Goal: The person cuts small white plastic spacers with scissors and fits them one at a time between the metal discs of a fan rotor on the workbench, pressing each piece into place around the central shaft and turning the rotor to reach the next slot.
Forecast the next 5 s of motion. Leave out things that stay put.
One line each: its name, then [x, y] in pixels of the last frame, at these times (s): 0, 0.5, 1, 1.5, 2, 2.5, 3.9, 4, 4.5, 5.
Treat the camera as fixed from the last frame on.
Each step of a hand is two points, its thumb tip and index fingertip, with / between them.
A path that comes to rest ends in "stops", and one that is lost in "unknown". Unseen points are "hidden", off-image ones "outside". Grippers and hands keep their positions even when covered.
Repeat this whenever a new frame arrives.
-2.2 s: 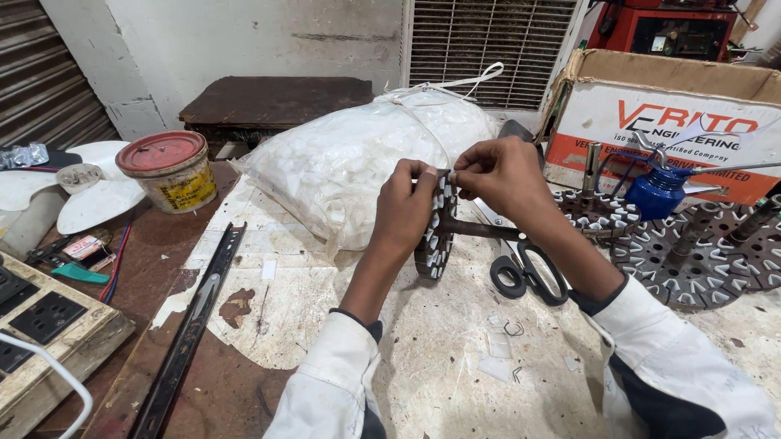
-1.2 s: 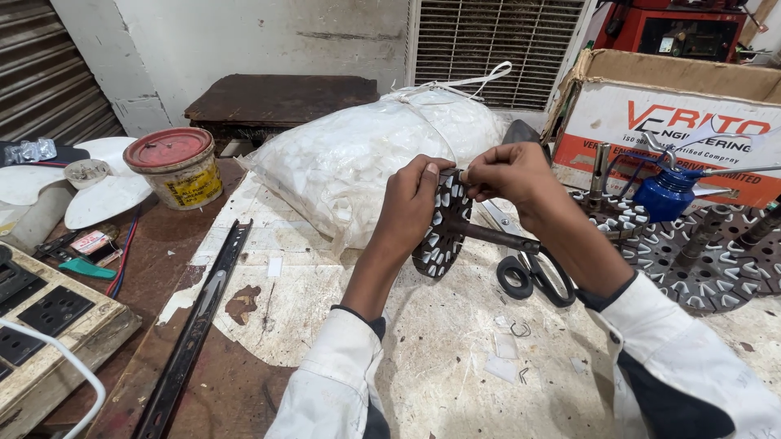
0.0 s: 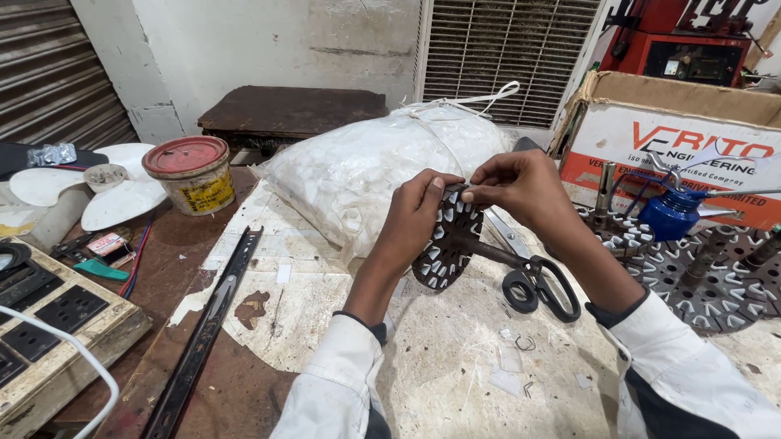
small white plastic spacer: [464, 188] [454, 191] [459, 194] [462, 192] [457, 194] [462, 188] [461, 190] [462, 190] [462, 200] [459, 203]
left hand: [440, 178]/[461, 184] [427, 172]/[437, 182] [468, 207]/[447, 200] [469, 203]/[450, 196] [459, 205]/[448, 192] [467, 199]/[447, 193] [463, 197]/[442, 191] [464, 198]/[442, 190] [461, 208]/[444, 200] [458, 212]/[447, 206]
right hand: [467, 196]/[471, 186] [456, 211]/[452, 193] [464, 211]/[459, 193] [468, 215]/[461, 197] [469, 200]/[456, 191] [469, 195]/[457, 185] [469, 195]/[462, 184] [469, 195]/[464, 185] [472, 209]/[461, 195] [467, 228]/[461, 201]

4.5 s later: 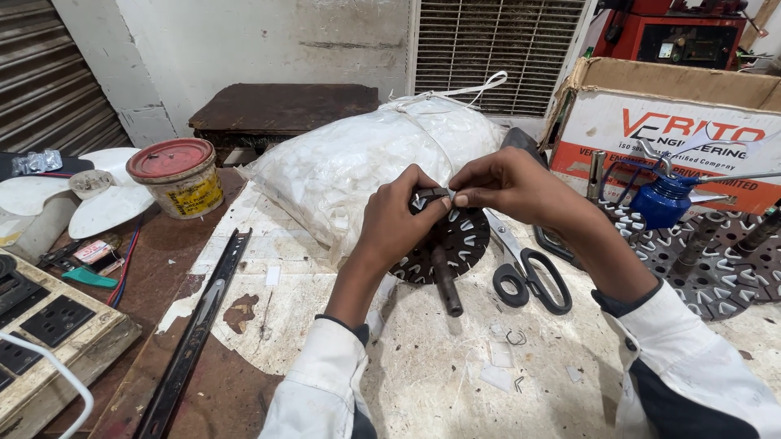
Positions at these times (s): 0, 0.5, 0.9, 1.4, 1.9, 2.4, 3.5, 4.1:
slotted metal fan rotor with shaft: [438, 240] [436, 239] [437, 219] [439, 218] stops
right hand: [461, 202]/[449, 189] [456, 222]/[450, 195] [460, 206]/[449, 184] [454, 207]/[446, 187] [458, 205]/[451, 188] [456, 205]/[453, 190] [465, 207]/[452, 190] [455, 211]/[450, 192]

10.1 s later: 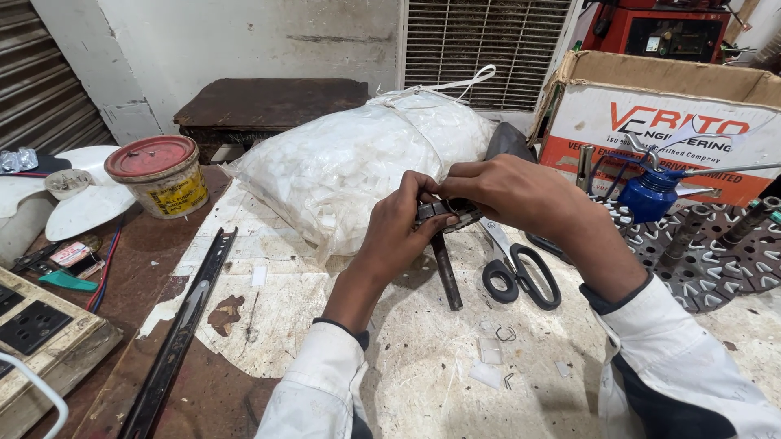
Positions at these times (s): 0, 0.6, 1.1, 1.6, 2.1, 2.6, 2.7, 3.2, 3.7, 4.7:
slotted metal fan rotor with shaft: [438, 217] [438, 217] [437, 217] [423, 212] [416, 204] [415, 202] [414, 200] [414, 203] stops
black-handled scissors: [503, 243] [503, 243] [503, 243] [503, 243] [500, 236] [526, 204] [541, 198] [545, 82] [479, 161] [482, 173]
left hand: [458, 218]/[433, 190] [459, 217]/[435, 191] [460, 217]/[435, 190] [424, 191]/[405, 186] [419, 179]/[394, 172] [408, 178]/[398, 166] [404, 175]/[392, 165] [409, 179]/[399, 170] [411, 179]/[403, 172] [428, 176]/[412, 191]
right hand: [467, 208]/[436, 189] [466, 208]/[442, 188] [454, 204]/[431, 183] [454, 202]/[429, 170] [503, 280]/[508, 234] [529, 210]/[529, 211] [555, 201]/[552, 200] [499, 121]/[543, 73] [491, 237]/[498, 167] [497, 245]/[495, 170]

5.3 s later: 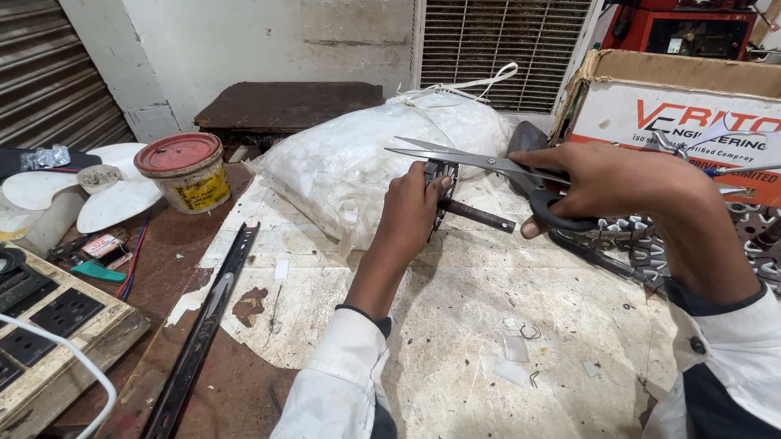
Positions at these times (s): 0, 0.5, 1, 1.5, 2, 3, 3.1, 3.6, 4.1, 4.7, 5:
black-handled scissors: [506, 167] [498, 168] [507, 245] stops
left hand: [448, 175]/[430, 190] [463, 183]/[448, 191] [459, 182]/[450, 159] [453, 181]/[443, 156] [453, 182]/[444, 160] [437, 177]/[433, 161] [432, 176]/[429, 161] [444, 173]/[427, 163] [434, 173]/[424, 166] [440, 175]/[417, 168] [440, 174]/[423, 168]
right hand: [519, 243]/[514, 165] [504, 222]/[509, 165] [510, 189]/[504, 168] [466, 166]/[452, 150] [466, 164]/[453, 151] [448, 187]/[444, 147] [444, 183]/[443, 146] [442, 183]/[441, 149] [434, 187]/[438, 146] stops

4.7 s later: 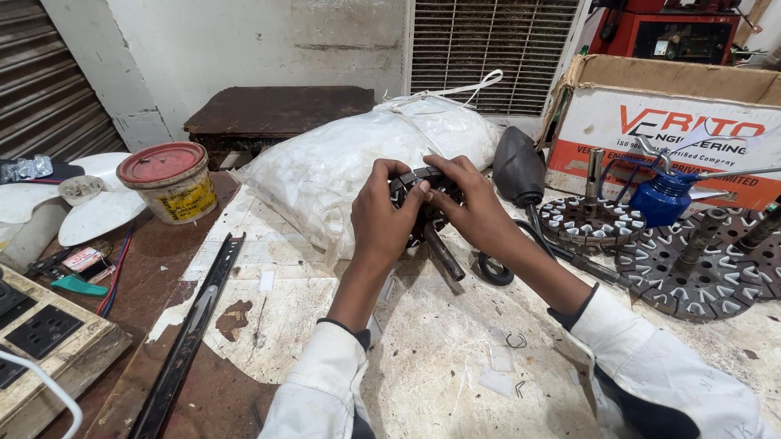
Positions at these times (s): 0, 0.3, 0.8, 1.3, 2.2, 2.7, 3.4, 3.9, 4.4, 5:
slotted metal fan rotor with shaft: [426, 211] [425, 210] [422, 207] [415, 206] [428, 205] [450, 223] [422, 226] stops
small white plastic spacer: [386, 289] [386, 289] [386, 289] [386, 289] [440, 202] [474, 148] [443, 160] stops
left hand: [426, 182]/[404, 175] [427, 182]/[410, 175] [417, 182]/[408, 163] [412, 180]/[407, 169] [422, 181]/[420, 163] [469, 207]/[464, 185] [434, 162]/[432, 160] [423, 147]/[432, 158] [430, 160]/[428, 146] [433, 165]/[433, 155]
right hand: [423, 194]/[424, 158] [424, 196]/[426, 157] [441, 193]/[432, 158] [428, 205]/[424, 188] [400, 287]/[404, 284] [487, 153]/[478, 140] [457, 160]/[449, 147] [455, 162]/[453, 152] [448, 168]/[444, 145] [449, 167]/[448, 157]

